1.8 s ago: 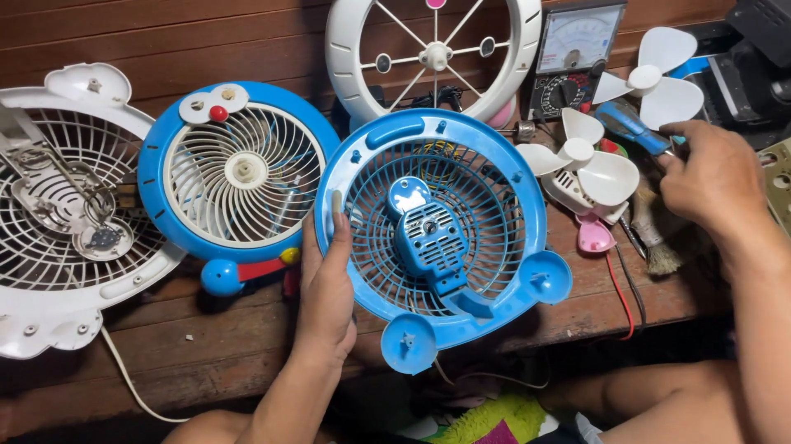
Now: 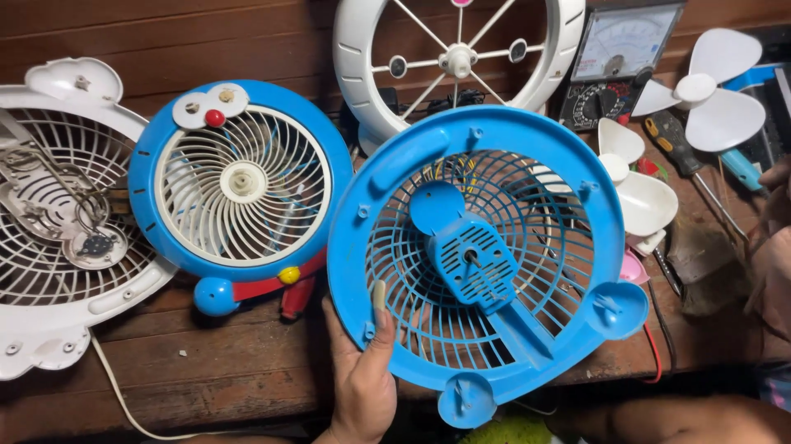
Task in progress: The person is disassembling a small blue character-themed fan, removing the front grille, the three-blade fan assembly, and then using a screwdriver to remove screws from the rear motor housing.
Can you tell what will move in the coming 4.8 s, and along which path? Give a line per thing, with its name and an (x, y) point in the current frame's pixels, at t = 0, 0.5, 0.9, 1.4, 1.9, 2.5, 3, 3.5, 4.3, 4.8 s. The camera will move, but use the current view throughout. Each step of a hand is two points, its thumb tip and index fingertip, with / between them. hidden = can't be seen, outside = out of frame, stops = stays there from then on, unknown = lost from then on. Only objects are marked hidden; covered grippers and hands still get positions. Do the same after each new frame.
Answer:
blue fan rear grille with motor housing: (476, 257) (462, 251) (480, 270) (487, 273) (484, 270) (485, 270) (479, 271) (479, 271) (481, 273) (487, 269)
blue and black handled screwdriver: hidden hidden (771, 243) (533, 146) (483, 138) (480, 146) (462, 146) (455, 163) (466, 153) (454, 163)
left hand: (380, 313)/(347, 276) (373, 305)/(341, 267) (394, 296)/(380, 255) (406, 282)/(396, 243) (408, 283)/(398, 245) (408, 284)/(393, 248) (408, 279)/(394, 237) (408, 279)/(400, 243) (412, 282)/(398, 241) (418, 287)/(404, 246)
right hand: (760, 185)/(740, 248) (784, 156)/(753, 179) outside (631, 29)/outside (539, 40)/(551, 11) (527, 50)/(544, 21) (474, 75)/(506, 31) (491, 113)/(493, 50) (489, 86)/(508, 52) (490, 85)/(498, 71)

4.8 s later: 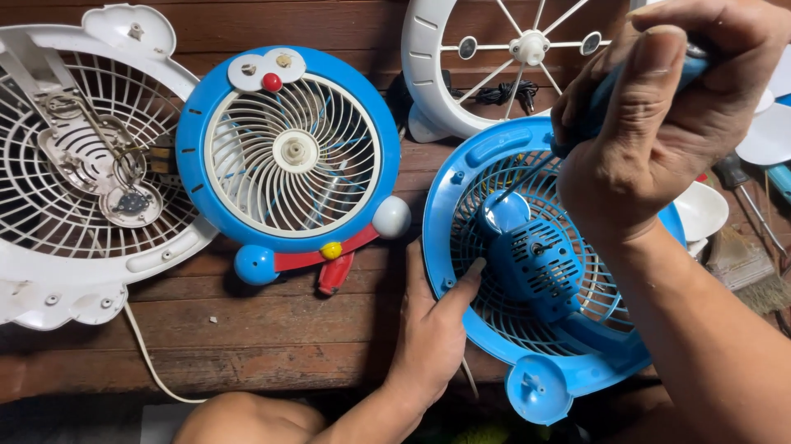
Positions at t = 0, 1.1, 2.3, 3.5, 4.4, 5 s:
blue and black handled screwdriver: (581, 128) (601, 109) (626, 97) (608, 115) (582, 128) (597, 121)
left hand: (472, 266)/(453, 225) (465, 267)/(445, 224) (476, 269)/(428, 214) (478, 270)/(452, 227) (477, 271)/(451, 230) (483, 275)/(455, 234)
right hand: (662, 40)/(651, 31) outside (677, 10)/(641, 19) outside (721, 10)/(644, 52) (747, 4)/(618, 57)

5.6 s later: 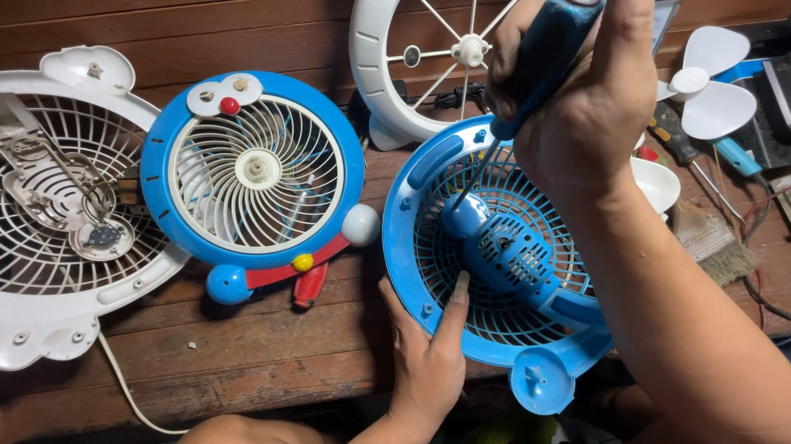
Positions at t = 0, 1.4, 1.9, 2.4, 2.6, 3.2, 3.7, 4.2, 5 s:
blue fan rear grille with motor housing: (507, 244) (509, 246) (508, 243) (519, 240) (523, 236) (521, 235) (490, 210) stops
blue and black handled screwdriver: (517, 111) (510, 109) (557, 118) (713, 197) (771, 227) (735, 207) (714, 181) (678, 164) (680, 163)
left hand: (461, 286)/(420, 252) (469, 287)/(426, 257) (476, 291)/(424, 261) (467, 304)/(434, 282) (427, 269)/(393, 246) (429, 196)/(427, 184) (394, 220)/(372, 197) (397, 223)/(377, 198) (402, 222)/(382, 197)
right hand: outside/(511, 56) outside/(533, 12) (659, 3)/outside unknown

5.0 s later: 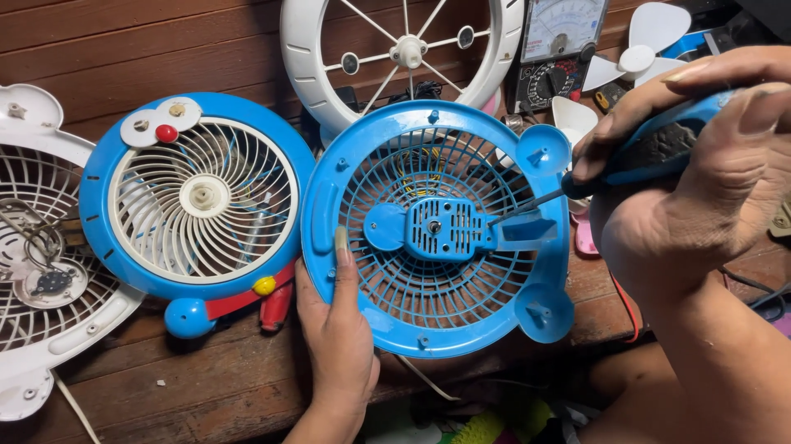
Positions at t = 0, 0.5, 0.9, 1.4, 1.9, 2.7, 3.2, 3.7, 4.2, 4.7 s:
blue and black handled screwdriver: (596, 176) (641, 112) (668, 75) (690, 65) (610, 126) (632, 138) stops
thin metal tweezers: hidden hidden hidden hidden hidden hidden hidden (584, 208) (511, 226) (506, 227)
left hand: (338, 253)/(322, 224) (335, 259)/(317, 228) (336, 253)/(317, 224) (335, 256)/(312, 229) (333, 257)/(310, 228) (334, 259)/(317, 230) (334, 263)/(318, 233) (340, 267)/(325, 241) (345, 274)/(327, 245) (348, 276)/(332, 252)

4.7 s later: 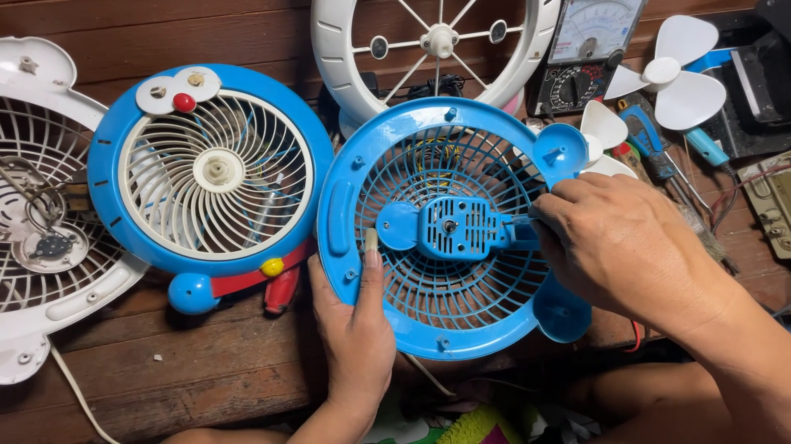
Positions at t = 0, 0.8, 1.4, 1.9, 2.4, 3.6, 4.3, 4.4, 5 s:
blue fan rear grille with motor housing: (449, 228) (441, 223) (436, 218) (431, 218) (432, 216) (437, 218) stops
thin metal tweezers: (526, 220) (506, 210) (498, 205) hidden hidden hidden hidden hidden hidden
left hand: (367, 255)/(350, 231) (361, 248)/(337, 220) (369, 245)/(346, 241) (365, 247)/(346, 238) (366, 243)/(347, 229) (368, 246)/(341, 224) stops
right hand: (540, 223)/(567, 237) (556, 212)/(572, 234) (510, 214)/(542, 224) (510, 220)/(532, 230) (522, 224)/(541, 233) (528, 246)/(525, 227) (504, 222)/(500, 219) (515, 219)/(513, 209) (519, 224)/(486, 205)

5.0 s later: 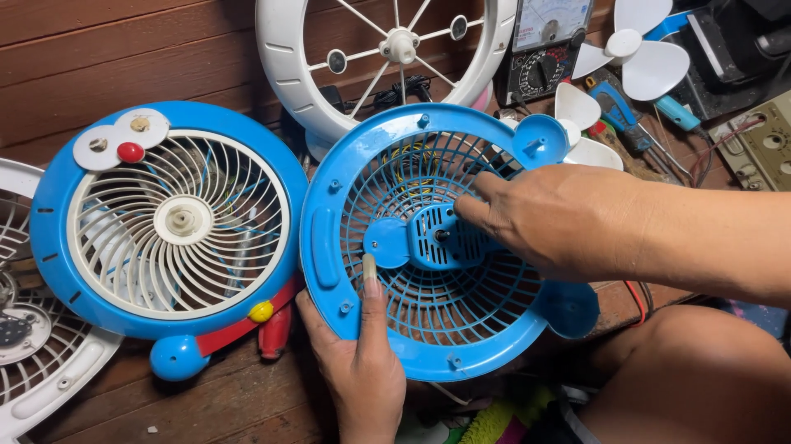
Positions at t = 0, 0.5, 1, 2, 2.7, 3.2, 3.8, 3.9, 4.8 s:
blue fan rear grille with motor housing: (436, 241) (440, 243) (442, 244) (440, 254) stops
thin metal tweezers: hidden hidden hidden hidden (485, 210) (517, 227) (503, 233) stops
left hand: (367, 282)/(332, 258) (370, 285)/(333, 259) (298, 266)/(314, 253) (322, 310)/(315, 276) (327, 320)/(311, 288) (327, 320)/(312, 287) stops
right hand: (518, 231)/(481, 215) (533, 237)/(477, 202) (530, 225)/(474, 197) (538, 243)/(469, 189) (530, 215)/(502, 202) (556, 236)/(557, 225) (545, 236)/(552, 235) (542, 235)/(547, 235) (538, 228)/(543, 232)

